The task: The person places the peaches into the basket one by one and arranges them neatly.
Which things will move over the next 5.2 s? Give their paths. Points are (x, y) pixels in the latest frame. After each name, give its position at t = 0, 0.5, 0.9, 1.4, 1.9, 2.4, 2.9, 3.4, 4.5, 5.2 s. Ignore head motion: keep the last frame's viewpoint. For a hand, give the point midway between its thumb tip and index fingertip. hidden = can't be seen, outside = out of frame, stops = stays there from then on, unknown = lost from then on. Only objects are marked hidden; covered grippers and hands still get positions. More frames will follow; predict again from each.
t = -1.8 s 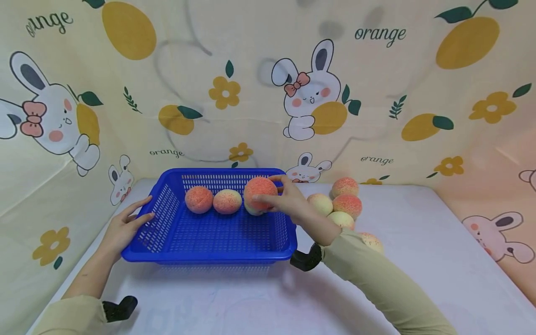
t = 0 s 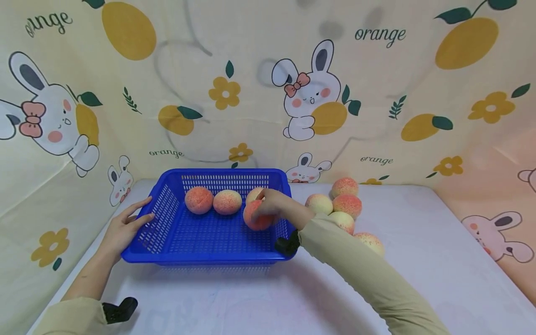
right hand: (260, 212) (260, 211) (263, 206) (273, 203) (292, 198) (310, 198) (326, 203) (337, 206) (343, 219) (338, 223)

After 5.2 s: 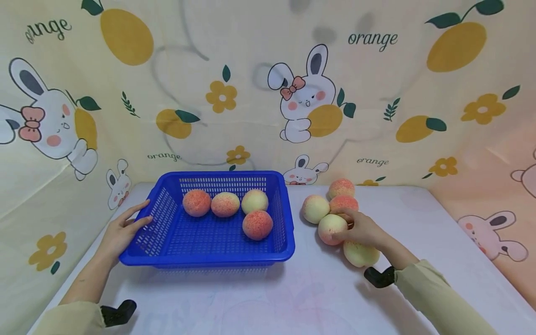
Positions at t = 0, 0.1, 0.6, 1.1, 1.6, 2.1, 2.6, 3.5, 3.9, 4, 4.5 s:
pale yellow peach: (332, 229) (332, 230) (330, 220) (321, 205) (301, 199) (277, 199) (258, 205) (238, 225) (230, 230) (228, 232) (226, 243)
right hand: (335, 224) (335, 224) (336, 216) (329, 201) (308, 197) (283, 196) (264, 203) (240, 223) (232, 229) (231, 230) (228, 243)

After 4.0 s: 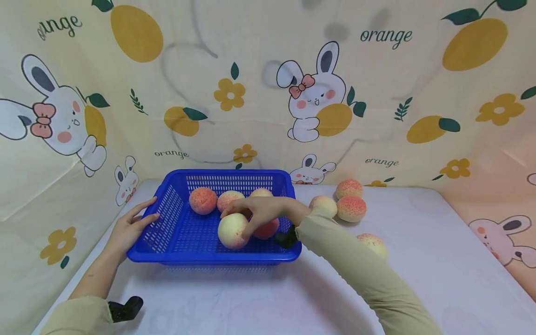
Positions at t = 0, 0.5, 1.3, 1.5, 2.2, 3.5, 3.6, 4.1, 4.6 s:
pale yellow peach: (234, 231) (232, 242) (237, 238) stops
pink and yellow peach: (323, 207) (323, 207) (323, 207) (323, 207) (323, 207) (323, 207) (323, 207) (328, 215) (326, 224)
red-topped yellow peach: (352, 208) (352, 208) (352, 208) (352, 208) (352, 208) (352, 208) (352, 208) (352, 208) (341, 205)
right hand: (237, 229) (234, 242) (252, 220) (264, 213) (297, 196) (319, 195) (319, 196) (320, 207) (319, 216)

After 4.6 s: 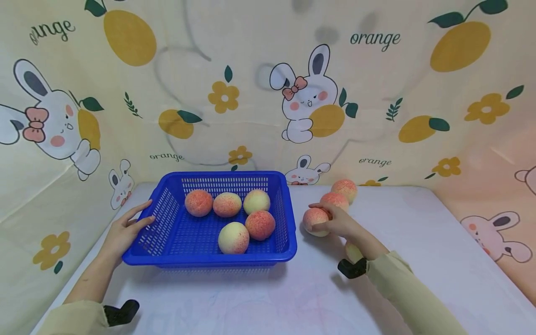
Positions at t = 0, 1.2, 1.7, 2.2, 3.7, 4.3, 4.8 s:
pink and yellow peach: (317, 221) (303, 186) (283, 181) (268, 188) (262, 241) stops
right hand: (314, 216) (305, 180) (286, 175) (269, 182) (260, 233) (273, 208) (292, 192)

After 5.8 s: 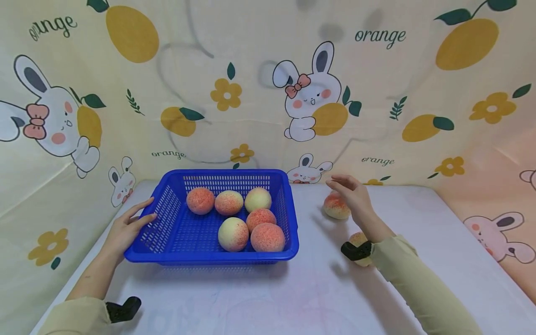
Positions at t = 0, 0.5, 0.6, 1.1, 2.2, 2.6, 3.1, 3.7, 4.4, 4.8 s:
red-topped yellow peach: (337, 207) (337, 207) (337, 207) (337, 206) (316, 209) (311, 194) (297, 175) (279, 170) (250, 177) (234, 187)
right hand: (335, 179) (342, 180) (341, 182) (337, 191) (321, 198) (315, 185) (303, 167) (285, 160) (253, 169) (236, 179)

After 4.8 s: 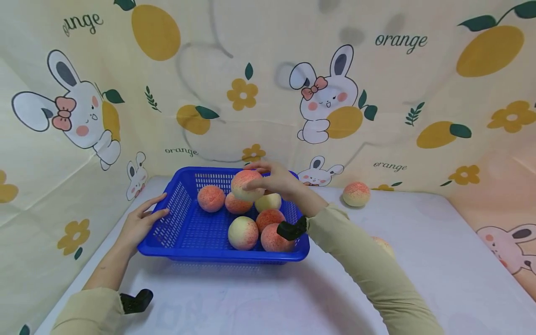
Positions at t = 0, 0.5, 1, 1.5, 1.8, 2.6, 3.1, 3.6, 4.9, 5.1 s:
red-topped yellow peach: (248, 186) (228, 200) (210, 217) (209, 233) (211, 237) (216, 224) stops
right hand: (249, 178) (227, 194) (208, 212) (207, 231) (209, 234) (233, 212) (265, 192) (295, 178) (345, 167) (349, 169)

